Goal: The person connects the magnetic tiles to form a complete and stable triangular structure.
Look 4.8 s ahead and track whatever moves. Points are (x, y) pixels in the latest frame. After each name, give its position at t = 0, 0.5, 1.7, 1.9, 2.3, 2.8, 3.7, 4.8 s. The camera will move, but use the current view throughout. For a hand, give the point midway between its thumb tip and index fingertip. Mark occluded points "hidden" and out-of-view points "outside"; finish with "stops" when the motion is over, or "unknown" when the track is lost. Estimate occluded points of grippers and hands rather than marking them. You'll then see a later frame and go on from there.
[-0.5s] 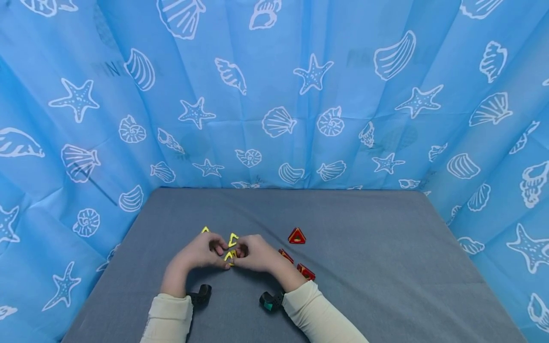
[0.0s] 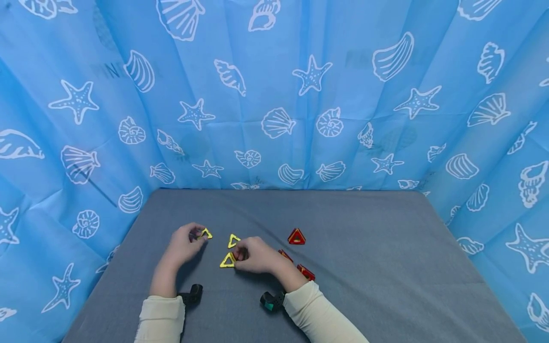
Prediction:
yellow and red triangular magnetic tile: (236, 255) (236, 255) (235, 255) (235, 256) (234, 255) (233, 255) (231, 255) (224, 255)
yellow and red triangular magnetic tile: (206, 234) (206, 236) (216, 251) (217, 253) (219, 254) (223, 255) (225, 257) (220, 261)
left hand: (212, 235) (209, 235) (219, 251) (220, 254) (222, 255) stops
right hand: (241, 263) (240, 263) (240, 263) (240, 263) (240, 263) (239, 262) (238, 258) (240, 250)

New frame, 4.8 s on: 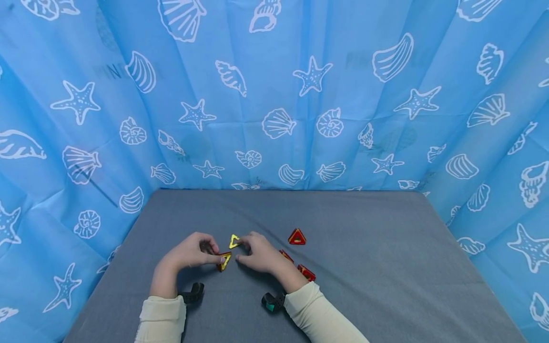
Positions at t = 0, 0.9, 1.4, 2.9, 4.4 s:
yellow and red triangular magnetic tile: (220, 261) (219, 256) (221, 254) (221, 253) (229, 254)
yellow and red triangular magnetic tile: (234, 241) (233, 249) stops
left hand: (226, 257) (225, 249) (229, 245) (229, 252) (236, 253)

